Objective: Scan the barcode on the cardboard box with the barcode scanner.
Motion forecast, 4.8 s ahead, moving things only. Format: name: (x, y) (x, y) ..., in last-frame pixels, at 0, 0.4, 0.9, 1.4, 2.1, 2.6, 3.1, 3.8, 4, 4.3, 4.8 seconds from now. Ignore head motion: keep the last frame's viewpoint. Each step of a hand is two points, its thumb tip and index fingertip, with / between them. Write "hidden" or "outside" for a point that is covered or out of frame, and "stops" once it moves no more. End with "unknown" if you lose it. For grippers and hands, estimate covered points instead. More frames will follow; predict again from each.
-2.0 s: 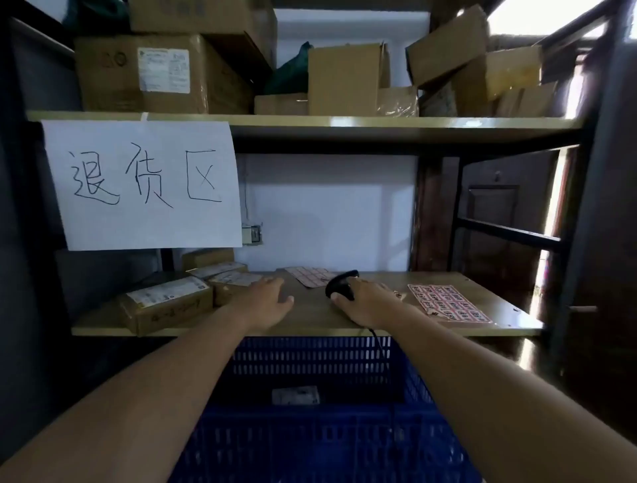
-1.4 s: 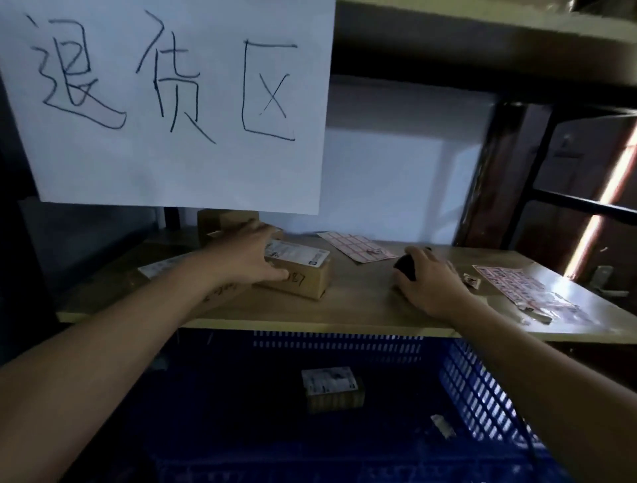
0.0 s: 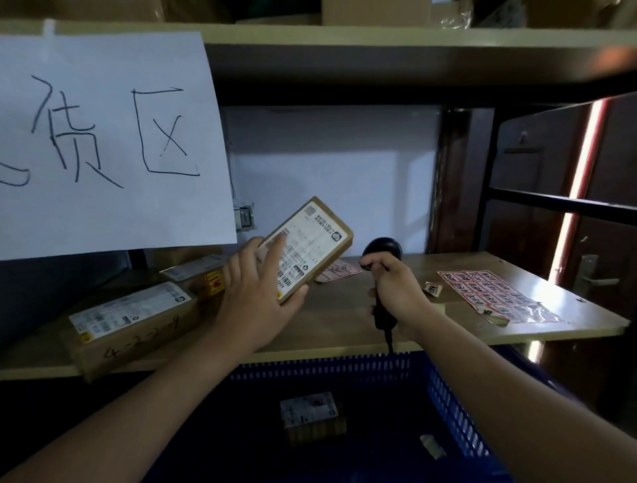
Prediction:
small cardboard box with white shipping label: (302, 250) (342, 243) (353, 244) (318, 241) (308, 243) (338, 230) (341, 248) (316, 280) (317, 243) (339, 248) (363, 261)
black corded barcode scanner: (383, 281) (370, 293) (368, 299) (385, 300) (395, 280) (405, 276) (383, 290) (372, 287) (399, 287) (390, 292) (393, 302)
left hand: (307, 286)/(279, 233) (348, 283)/(317, 235) (344, 286)/(335, 250) (307, 282)/(308, 252) (296, 288)/(305, 259) (330, 283)/(313, 247) (348, 309)/(329, 271) (319, 243)/(326, 227) (302, 214)/(304, 184) (323, 262)/(305, 261) (360, 317)/(337, 267)
right hand: (375, 264)/(359, 263) (351, 242)/(337, 255) (365, 242)/(332, 256) (371, 297)/(375, 270) (379, 259)/(372, 275) (387, 243)/(381, 251) (355, 263)/(346, 262) (340, 284)/(347, 282) (378, 264)/(375, 268) (373, 261)/(365, 271) (372, 264)/(361, 273)

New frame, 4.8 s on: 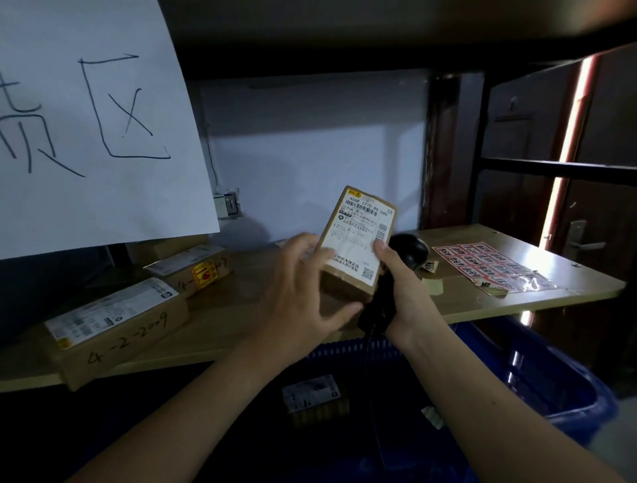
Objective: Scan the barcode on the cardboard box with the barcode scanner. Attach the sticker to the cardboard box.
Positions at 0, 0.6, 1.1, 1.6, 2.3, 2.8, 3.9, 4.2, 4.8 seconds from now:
small cardboard box with white shipping label: (356, 242) (311, 237) (298, 244) (301, 246) (268, 243) (236, 252) (263, 255) (270, 255) (294, 262)
black corded barcode scanner: (390, 282) (390, 282) (380, 263) (364, 268) (372, 225) (309, 269) (303, 267) (305, 273) (337, 300)
left hand: (357, 301)/(329, 250) (287, 276)/(308, 254) (275, 290)/(302, 273) (293, 286)/(305, 271) (249, 285)/(260, 244) (226, 300)/(220, 260) (254, 310)/(255, 273) (259, 299)/(247, 263) (276, 300)/(272, 265)
right hand: (366, 244)/(355, 255) (385, 242)/(370, 261) (364, 233)/(362, 258) (347, 236)/(351, 266) (356, 222)/(362, 220) (310, 285)/(319, 264) (297, 289)/(317, 262) (303, 292)/(322, 269) (436, 264)/(444, 259)

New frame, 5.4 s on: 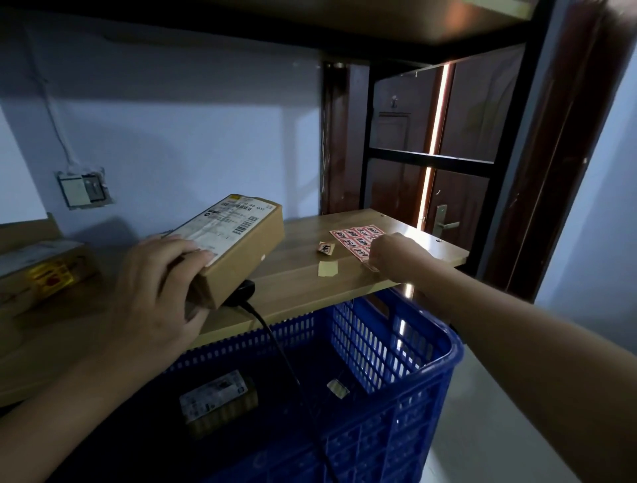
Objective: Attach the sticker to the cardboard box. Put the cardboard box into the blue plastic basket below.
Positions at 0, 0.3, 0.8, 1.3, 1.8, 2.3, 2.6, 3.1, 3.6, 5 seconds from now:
small cardboard box with white shipping label: (225, 245) (229, 252) (194, 245) (162, 242) (160, 234) (168, 230) (173, 231) (176, 226) (182, 216) (180, 241)
red-bordered sticker with black characters: hidden hidden (264, 187) (198, 197) (184, 206) (178, 226) (171, 237) (172, 243) (177, 236) (188, 267)
left hand: (210, 291)/(203, 246) (208, 306)/(206, 253) (176, 293)/(187, 266) (156, 296)/(172, 273) (159, 297)/(168, 265) (164, 288)/(181, 265) (172, 285)/(186, 266) (174, 284)/(187, 266) (188, 283)/(193, 256) (176, 246)/(167, 222)
right hand: (376, 260)/(377, 263) (377, 238)/(377, 237) (265, 192)/(262, 160) (206, 203)/(199, 182) (187, 202)/(193, 204) (185, 230)/(187, 234) (183, 232)/(186, 236) (180, 237)/(191, 234) (173, 234)/(206, 213) (196, 249)/(196, 217)

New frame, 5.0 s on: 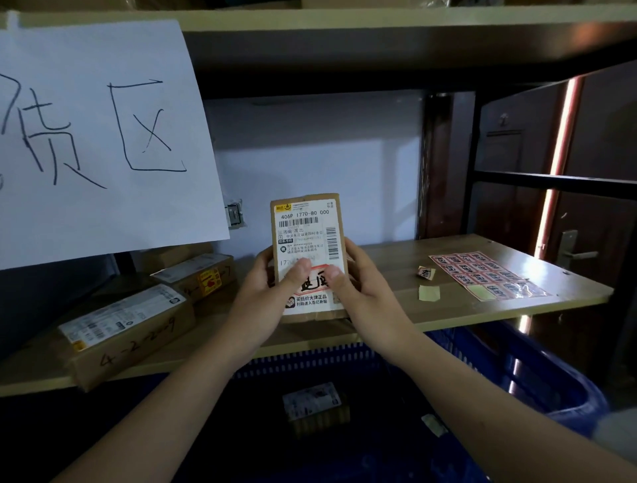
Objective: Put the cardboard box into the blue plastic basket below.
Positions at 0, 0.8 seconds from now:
small cardboard box with white shipping label: (310, 258) (295, 427)
red-bordered sticker with black characters: (315, 280) (313, 443)
left hand: (310, 262)/(298, 243) (279, 450)/(284, 416)
right hand: (323, 266)/(322, 239) (304, 413)/(292, 383)

